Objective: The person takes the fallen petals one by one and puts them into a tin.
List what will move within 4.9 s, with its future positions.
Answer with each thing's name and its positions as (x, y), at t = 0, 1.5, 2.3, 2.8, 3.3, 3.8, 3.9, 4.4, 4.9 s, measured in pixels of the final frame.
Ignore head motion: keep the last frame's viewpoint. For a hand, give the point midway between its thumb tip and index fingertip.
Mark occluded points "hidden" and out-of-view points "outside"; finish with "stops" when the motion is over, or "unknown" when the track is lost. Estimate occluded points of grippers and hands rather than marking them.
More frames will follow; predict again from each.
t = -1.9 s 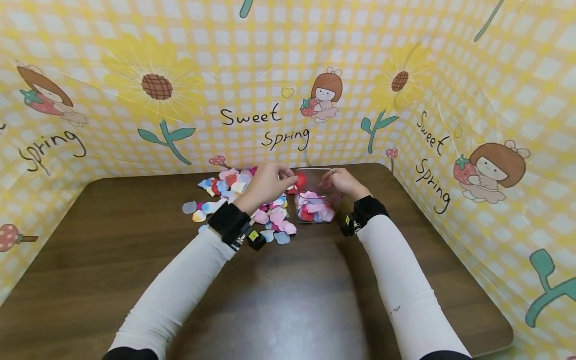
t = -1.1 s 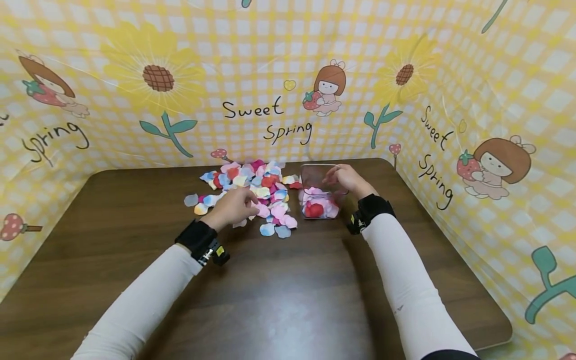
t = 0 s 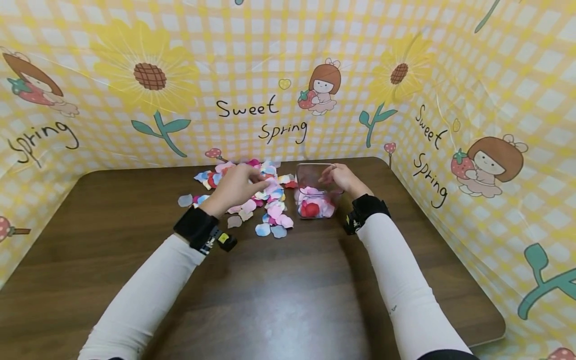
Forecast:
pink petal: (248, 206) (248, 207) (284, 177) hidden hidden hidden hidden hidden hidden
pink petal: (275, 208) (275, 208) (275, 208) (275, 208) (275, 208) (277, 209) (277, 210) (277, 200) (308, 185)
left hand: (261, 186) (241, 207) (272, 182) (286, 184) (259, 215) (259, 212) (261, 214) (263, 199) (293, 177)

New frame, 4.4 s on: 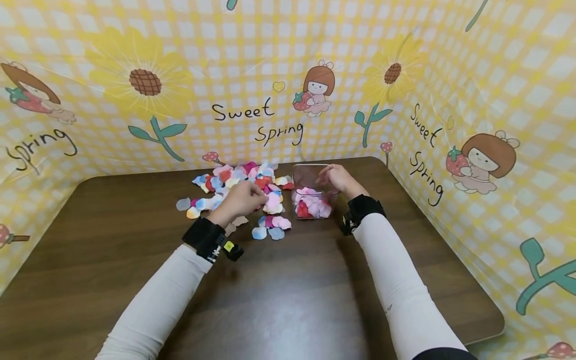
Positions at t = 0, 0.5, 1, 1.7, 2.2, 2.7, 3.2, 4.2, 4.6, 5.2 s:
pink petal: (273, 201) (303, 186) hidden hidden hidden hidden hidden hidden hidden hidden
blue and white petal: hidden hidden (260, 197) (262, 197) (293, 178) (302, 209) (302, 209) hidden hidden hidden
blue and white petal: (259, 233) (259, 233) (259, 233) (259, 233) (259, 233) (259, 233) (260, 233) (299, 183) (313, 203) (313, 203)
left hand: (259, 201) (289, 178) (252, 203) (253, 201) (279, 180) (270, 186) (245, 227) (288, 187) (290, 182) (255, 219)

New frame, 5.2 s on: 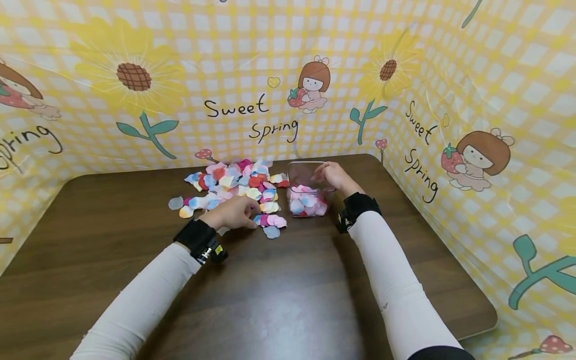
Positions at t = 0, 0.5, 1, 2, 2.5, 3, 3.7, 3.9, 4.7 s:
blue and magenta petal clump: (261, 220) (261, 220) (265, 221) (269, 221) (269, 225) (253, 187) (275, 176) (296, 170) hidden
left hand: (250, 218) (244, 220) (250, 220) (256, 218) (251, 221) (237, 186) (261, 173) (279, 170) (261, 230)

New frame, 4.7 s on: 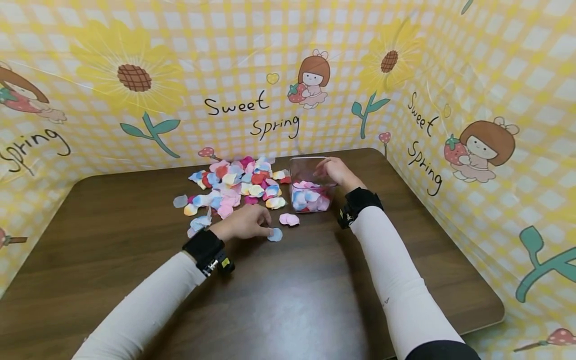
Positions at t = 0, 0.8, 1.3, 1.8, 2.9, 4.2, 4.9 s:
grey-blue petal: (275, 235) (296, 180) hidden hidden hidden hidden hidden
pink petal: (289, 219) (289, 219) (289, 219) (290, 220) (270, 189) hidden hidden
pale pink petal: hidden hidden hidden hidden (265, 221) (267, 219) (295, 171)
left hand: (264, 226) (283, 180) (280, 182) (274, 215) (257, 187) (257, 219) (283, 172)

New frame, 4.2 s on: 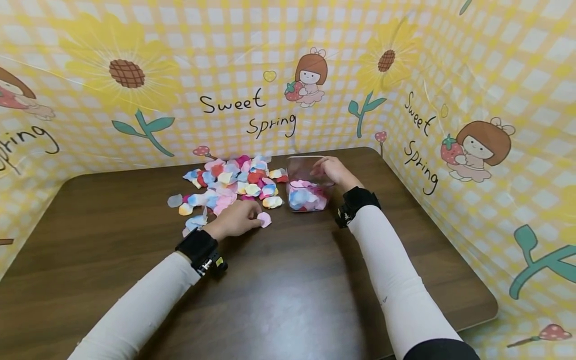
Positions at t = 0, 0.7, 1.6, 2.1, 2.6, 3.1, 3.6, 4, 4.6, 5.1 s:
pale pink petal: (264, 219) (293, 170) hidden hidden hidden hidden hidden hidden hidden hidden
cream petal: (272, 202) (272, 202) (273, 203) (286, 223) (286, 223) (286, 223) (286, 223) (287, 224) (279, 217) (277, 178)
white petal: hidden hidden hidden (268, 198) (278, 169) hidden hidden hidden hidden hidden
left hand: (254, 219) (281, 172) (261, 204) (257, 202) (267, 177) (288, 172) (245, 199) (272, 220) (268, 216) (265, 183)

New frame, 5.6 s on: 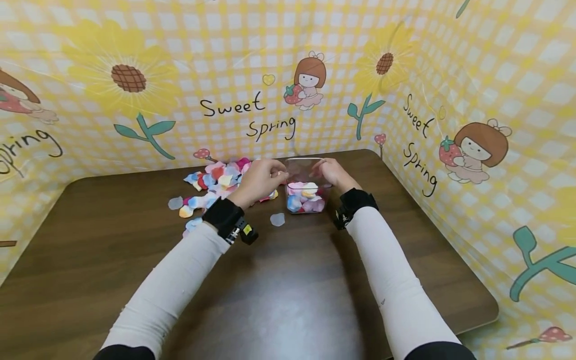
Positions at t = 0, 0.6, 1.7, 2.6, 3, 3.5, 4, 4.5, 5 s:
thin grey-blue petal: (277, 219) (281, 222) (303, 178) hidden hidden hidden hidden hidden hidden
pink petal: (222, 212) (222, 212) hidden (220, 211) (219, 214) (224, 201) (294, 180) hidden hidden
left hand: (279, 175) (266, 219) (286, 175) (214, 212) (211, 215) (217, 201) (283, 179) (218, 185) (187, 217)

